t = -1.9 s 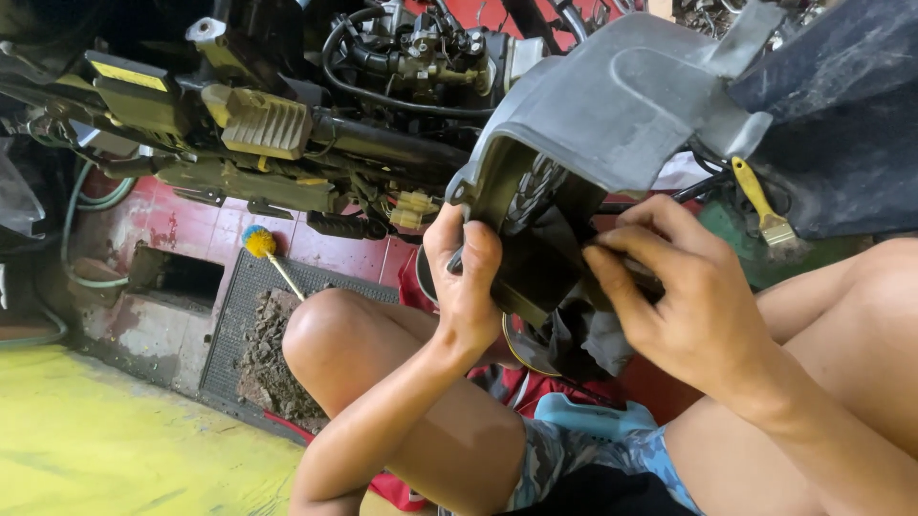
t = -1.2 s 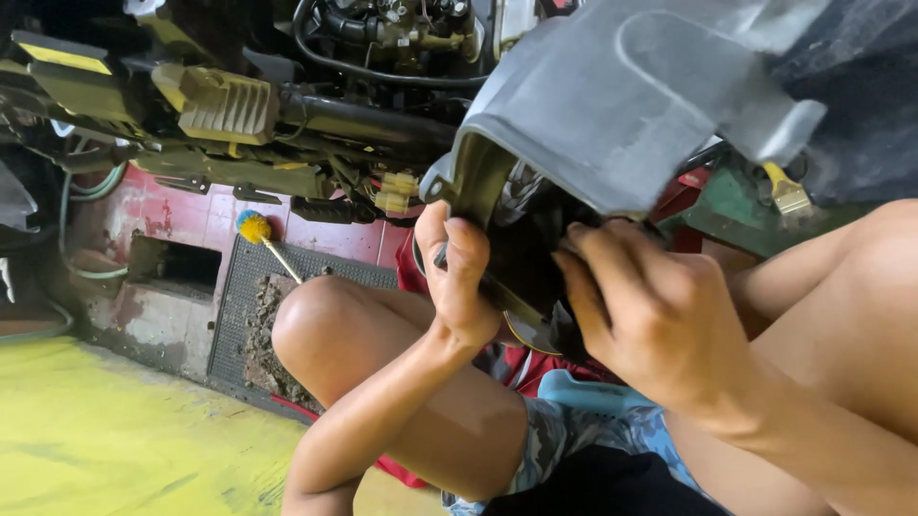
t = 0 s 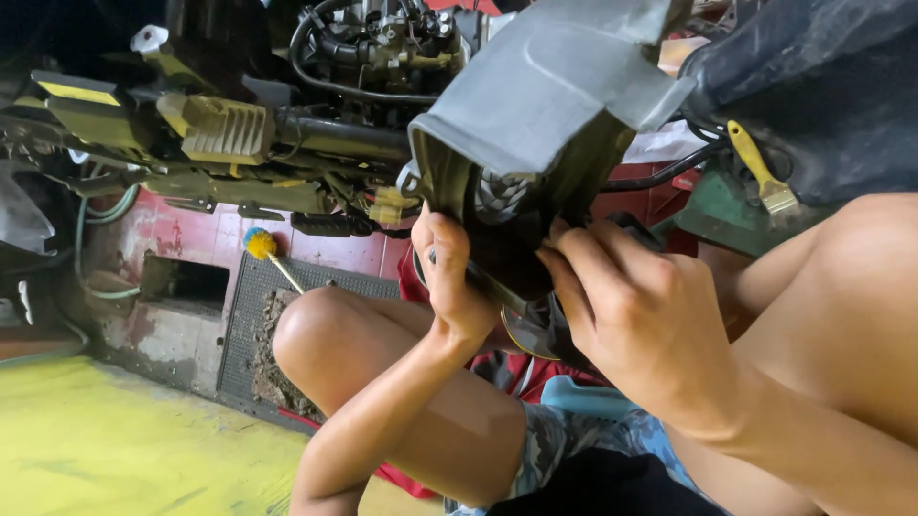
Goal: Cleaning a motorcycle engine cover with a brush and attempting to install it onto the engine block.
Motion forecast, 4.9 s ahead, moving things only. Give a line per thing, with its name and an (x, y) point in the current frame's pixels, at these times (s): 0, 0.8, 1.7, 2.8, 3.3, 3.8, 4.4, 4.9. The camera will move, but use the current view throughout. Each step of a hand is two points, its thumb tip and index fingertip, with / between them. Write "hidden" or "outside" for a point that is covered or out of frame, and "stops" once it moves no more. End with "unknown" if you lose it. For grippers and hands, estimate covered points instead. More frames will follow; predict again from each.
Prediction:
gray plastic engine fan cover: (534, 129) (533, 145) (535, 142) (544, 144) (537, 145) (536, 147) (529, 139) (529, 150)
dark gray cloth rag: (552, 308) (605, 235) (600, 235) (603, 241) (604, 239) (601, 232) (554, 310) (604, 235)
left hand: (439, 218)/(484, 181) (427, 249)/(464, 210) (424, 231)/(464, 198) (431, 229)/(476, 201) (423, 239)/(455, 218) (413, 238)/(466, 209) (427, 238)/(476, 218) (420, 252)/(468, 232)
right hand: (556, 253)/(559, 244) (549, 262)/(541, 240) (547, 266)/(547, 246) (549, 263)/(546, 243) (547, 267)/(545, 249) (545, 265)/(542, 246) (566, 256)/(556, 228) (548, 276)/(542, 250)

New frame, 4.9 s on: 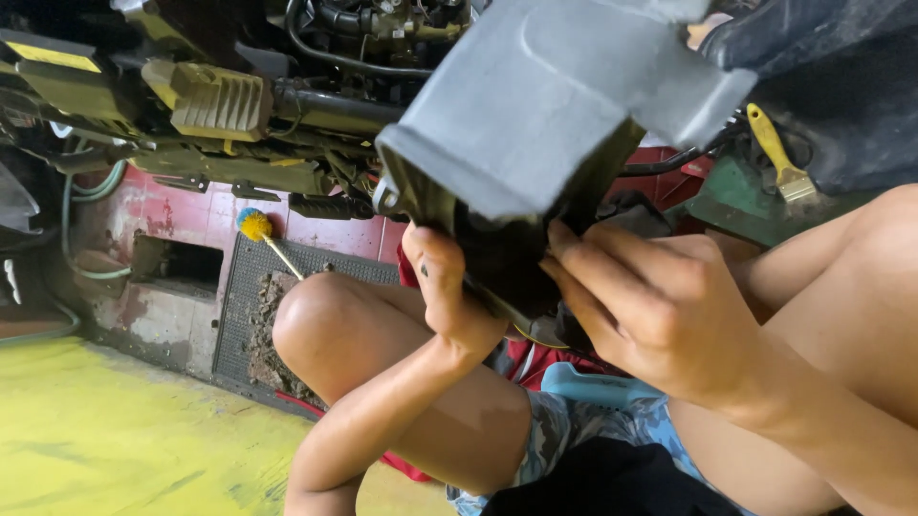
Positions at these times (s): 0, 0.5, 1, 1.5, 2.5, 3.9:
gray plastic engine fan cover: (542, 129) (550, 146) (515, 181) (553, 153) (518, 132) (513, 167)
dark gray cloth rag: (624, 222) (613, 216) (554, 312) (572, 309) (628, 221) (669, 225)
thin metal hand tool: hidden hidden (646, 291) (630, 293) (598, 297) (614, 312)
left hand: (423, 240)/(475, 219) (426, 256)/(460, 228) (392, 281)/(426, 248) (429, 260)/(457, 219) (444, 237)/(471, 195) (437, 203)/(464, 170)
right hand: (561, 267)/(556, 239) (565, 267)/(563, 245) (579, 288)/(572, 265) (586, 269)/(579, 242) (561, 283)/(554, 251) (562, 300)/(550, 264)

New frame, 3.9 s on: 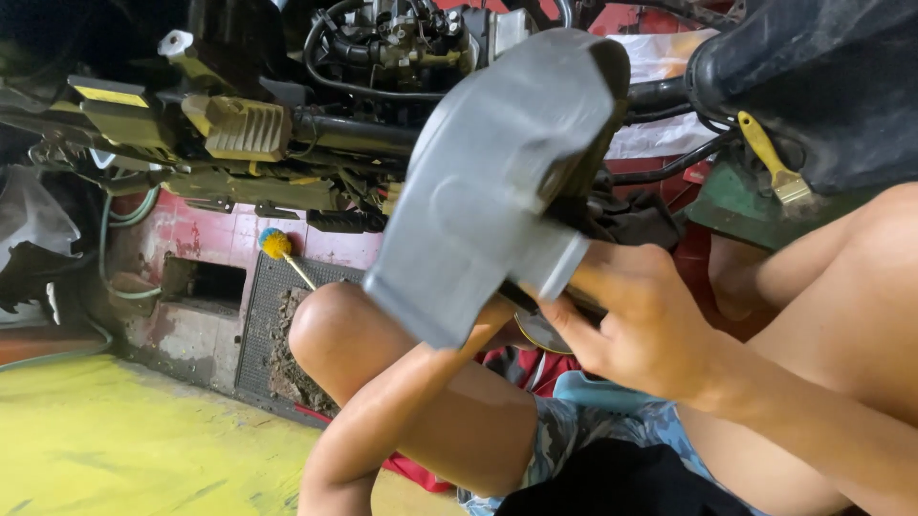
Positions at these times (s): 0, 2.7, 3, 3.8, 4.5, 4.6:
gray plastic engine fan cover: (502, 179) (502, 182) (485, 146) (503, 146) (516, 193) (510, 191)
dark gray cloth rag: (631, 225) (730, 215) (662, 267) (629, 310) hidden hidden
left hand: (431, 213)/(457, 183) (462, 213)/(515, 207) (438, 193)/(493, 193) (377, 188)/(441, 163) (403, 207)/(442, 262) (399, 206)/(434, 265)
right hand: (539, 296)/(526, 263) (839, 107)/(840, 93) (743, 168)/(747, 152) (672, 225)/(701, 220) (738, 104)/(749, 86) (729, 97)/(739, 74)

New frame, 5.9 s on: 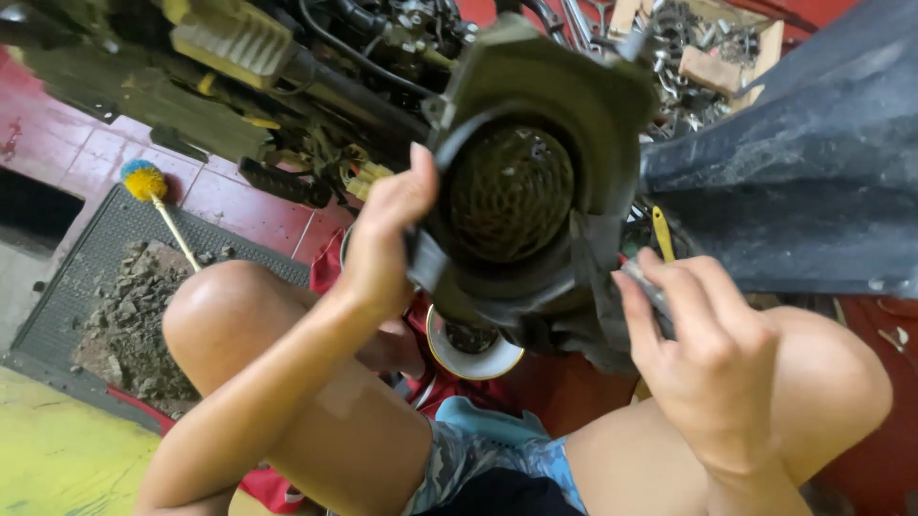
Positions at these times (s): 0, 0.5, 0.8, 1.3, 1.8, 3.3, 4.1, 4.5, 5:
gray plastic engine fan cover: (534, 179) (540, 190) (562, 218) (566, 225) (570, 227) (590, 228) (556, 227) (550, 219) (529, 216)
dark gray cloth rag: (588, 304) (592, 306) (577, 327) (585, 291) (579, 289) (616, 301) (619, 301) (629, 297) (630, 298)
thin metal hand tool: (648, 290) (645, 303) (582, 290) hidden hidden (584, 342) stops
left hand: (421, 159)/(474, 183) (426, 169)/(449, 215) (485, 217)/(498, 247) (491, 228)/(513, 238) (488, 234)/(505, 231) (489, 277)/(495, 271) (460, 298)/(472, 285) (464, 279)/(472, 282) (466, 271)/(476, 267)
right hand: (634, 278)/(644, 261) (634, 295)/(640, 274) (580, 298)/(589, 292) (553, 315)/(557, 312) (549, 319)/(556, 318) (562, 337)/(567, 317) (564, 327)/(566, 311) (555, 330)/(562, 309) (549, 336)/(560, 311)

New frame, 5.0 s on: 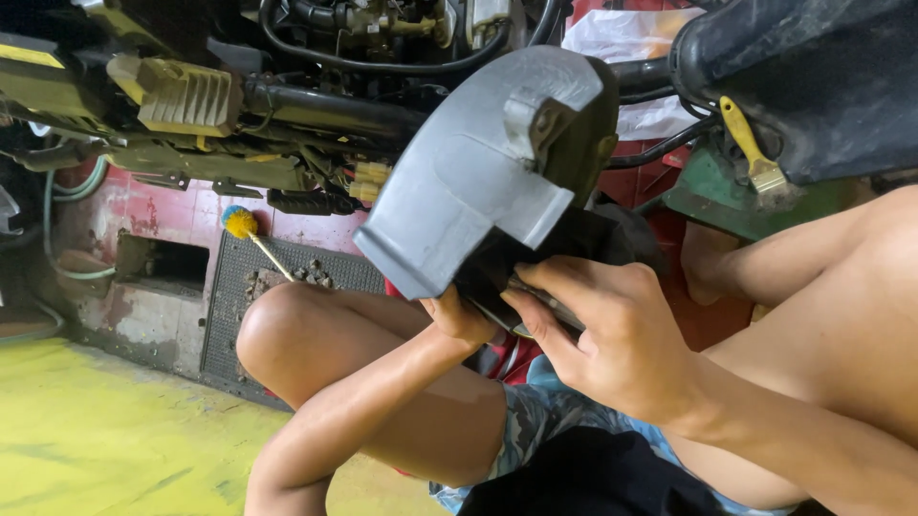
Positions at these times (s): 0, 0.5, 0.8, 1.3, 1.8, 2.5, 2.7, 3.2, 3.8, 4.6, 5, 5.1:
gray plastic engine fan cover: (491, 175) (494, 166) (530, 133) (500, 156) (446, 160) (449, 175) (463, 167) (375, 144) (381, 187) (436, 187) stops
dark gray cloth rag: (595, 241) (583, 235) (576, 228) (582, 241) (532, 246) (531, 240) (535, 242) (525, 247) (512, 254) (506, 281) (551, 199) (547, 198)
thin metal hand tool: (548, 304) (551, 298) (560, 286) (573, 266) (586, 247) (578, 248) (593, 240) hidden hidden (534, 253) (530, 284) (538, 283)
left hand: (432, 254)/(457, 243) (425, 267)/(456, 246) (487, 250)/(458, 160) (479, 185)/(442, 116) (419, 217)/(400, 165) (435, 229)/(376, 133) (447, 218)/(391, 123) (372, 191)/(311, 194) (378, 237)/(295, 147) (431, 227)/(351, 150) (445, 221)/(378, 149) (452, 217)/(392, 148)
right hand: (516, 305)/(515, 277) (519, 297)/(518, 270) (546, 272)/(542, 249) (544, 275)/(527, 267) (564, 246)/(570, 236) (553, 247)/(553, 232) (564, 242)/(566, 225) unknown

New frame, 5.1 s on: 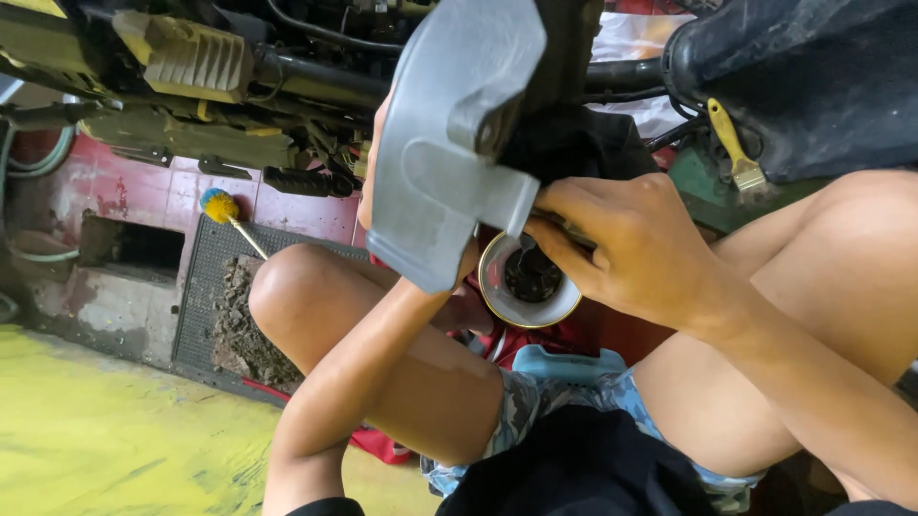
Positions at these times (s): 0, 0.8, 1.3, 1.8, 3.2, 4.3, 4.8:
gray plastic engine fan cover: (473, 132) (488, 153) (465, 153) (481, 152) (414, 114) (491, 144) (486, 147)
dark gray cloth rag: (581, 151) (598, 152) (580, 162) (596, 169) (614, 236) (647, 246) (605, 255)
thin metal hand tool: (567, 234) (586, 237) (582, 244) (575, 237) (757, 227) hidden (565, 230)
left hand: (486, 168)/(434, 93) (445, 197)/(426, 167) (452, 209)/(439, 187) (453, 209)/(444, 190) (307, 124)/(314, 81) (392, 104)/(435, 90) (378, 106)/(449, 97)
right hand: (537, 229)/(533, 213) (556, 238)/(549, 210) (543, 242)/(547, 220) (555, 249)/(557, 228) (707, 235)/(692, 207) (584, 264)/(585, 250) (591, 236)/(598, 219)

